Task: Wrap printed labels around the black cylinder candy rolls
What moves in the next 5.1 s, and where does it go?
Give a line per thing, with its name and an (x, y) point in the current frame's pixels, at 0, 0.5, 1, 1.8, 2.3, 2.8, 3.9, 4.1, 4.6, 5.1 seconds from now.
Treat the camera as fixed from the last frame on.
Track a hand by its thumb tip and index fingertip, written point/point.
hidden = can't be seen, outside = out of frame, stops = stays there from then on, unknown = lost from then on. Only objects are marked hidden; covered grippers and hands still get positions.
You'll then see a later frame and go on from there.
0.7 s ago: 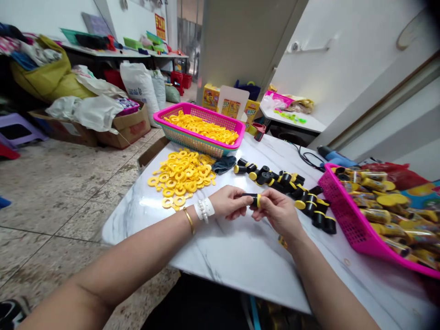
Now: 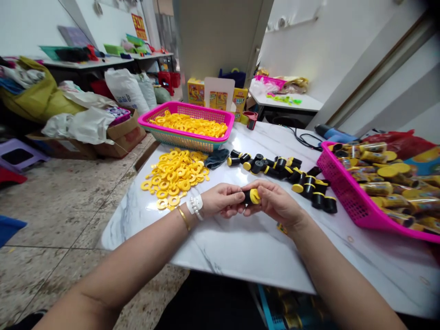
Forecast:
black candy roll with yellow cap: (251, 197) (247, 190) (244, 187) (247, 194) (246, 192) (252, 188) (252, 199) (251, 200) (248, 200) (245, 201)
yellow printed label sleeve: hidden hidden hidden hidden hidden hidden (280, 206) (255, 199) (245, 188) (263, 183)
yellow printed label sleeve: hidden hidden hidden hidden hidden hidden hidden (253, 204) (233, 212) (233, 212)
left hand: (250, 194)/(244, 204) (243, 181)/(245, 200) (245, 182)/(241, 194) (253, 197)/(252, 199) (250, 194)/(246, 196) (252, 197)/(243, 189) (256, 194)/(254, 203) (257, 200)/(251, 205) (244, 191)/(234, 202) (245, 193)/(237, 201)
right hand: (258, 190)/(243, 190) (251, 195)/(242, 183) (247, 176)/(244, 185) (248, 186)/(241, 189) (251, 183)/(250, 191) (247, 188)/(247, 187) (286, 208)/(285, 207) (256, 215)/(254, 211) (241, 190)/(243, 196) (259, 180)/(259, 190)

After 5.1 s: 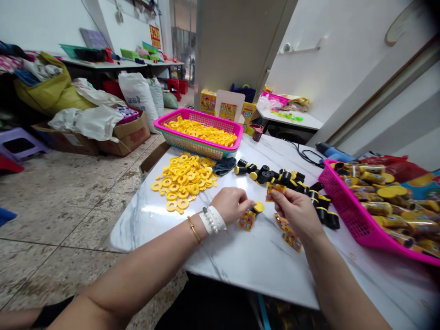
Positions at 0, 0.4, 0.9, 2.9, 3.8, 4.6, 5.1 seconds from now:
black candy roll with yellow cap: (257, 209) (257, 209) (257, 209) (260, 199) (252, 199) (252, 197) (251, 195)
yellow printed label sleeve: (274, 192) (267, 196) (259, 194) (248, 195) stops
left hand: (256, 202)/(246, 208) (261, 192)/(258, 201) (256, 197)/(256, 198) (249, 188)/(248, 192) (260, 201)/(255, 199) stops
right hand: (270, 190)/(268, 199) (266, 193)/(262, 211) (257, 200)/(258, 205) unknown

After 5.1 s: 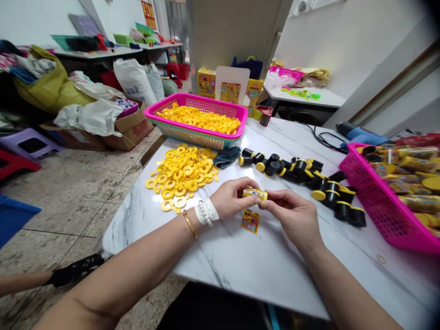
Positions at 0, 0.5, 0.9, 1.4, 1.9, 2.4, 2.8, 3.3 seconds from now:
black candy roll with yellow cap: (256, 194) (254, 197) (257, 199) (258, 205) (256, 206) (260, 206) (258, 205) (274, 226)
yellow printed label sleeve: (254, 193) (252, 196) (254, 199) (258, 205) (255, 205) (259, 206) (257, 205) (272, 226)
left hand: (264, 203)/(260, 195) (264, 202)/(258, 197) (263, 197)/(257, 196) (263, 194)/(259, 205) (261, 185)/(257, 208) (265, 191)/(260, 207) (263, 186)/(255, 211) (268, 209)/(257, 198)
right hand: (261, 204)/(265, 196) (259, 207)/(264, 197) (261, 202)/(261, 194) (265, 208)/(263, 201) (261, 211)/(263, 202) (265, 211)/(267, 203) (264, 207)/(263, 202) (286, 226)/(281, 219)

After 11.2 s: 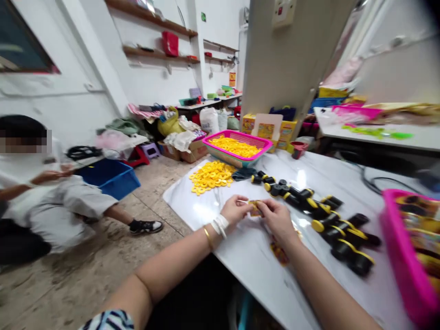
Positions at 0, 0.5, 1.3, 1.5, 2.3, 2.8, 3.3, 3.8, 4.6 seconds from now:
yellow printed label sleeve: (254, 208) (280, 200) (270, 201) (265, 200) stops
black candy roll with yellow cap: hidden hidden hidden hidden hidden hidden (311, 202) (278, 202) (274, 199)
left hand: (257, 208)/(251, 205) (267, 187)/(264, 197) (267, 195)/(266, 199) (265, 194)/(265, 196) stops
right hand: (258, 202)/(256, 207) (286, 195)/(282, 203) (274, 198)/(273, 201) (270, 200)/(270, 202) (270, 198)/(268, 204) (308, 213)/(325, 216) (308, 208)/(312, 199) (280, 206)/(279, 198) (280, 206)/(277, 197)

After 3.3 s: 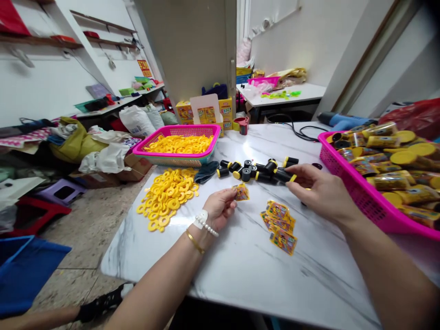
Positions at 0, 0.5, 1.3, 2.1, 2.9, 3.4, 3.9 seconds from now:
black candy roll with yellow cap: (285, 176) (259, 193) (255, 193) (259, 196) (260, 194) (259, 192) (261, 198)
right hand: (286, 184)/(284, 173) (264, 196)/(257, 187) (264, 198)/(257, 189) (269, 201)/(260, 195) (261, 198)/(261, 190) (263, 195)/(263, 186) (263, 204)/(263, 196)

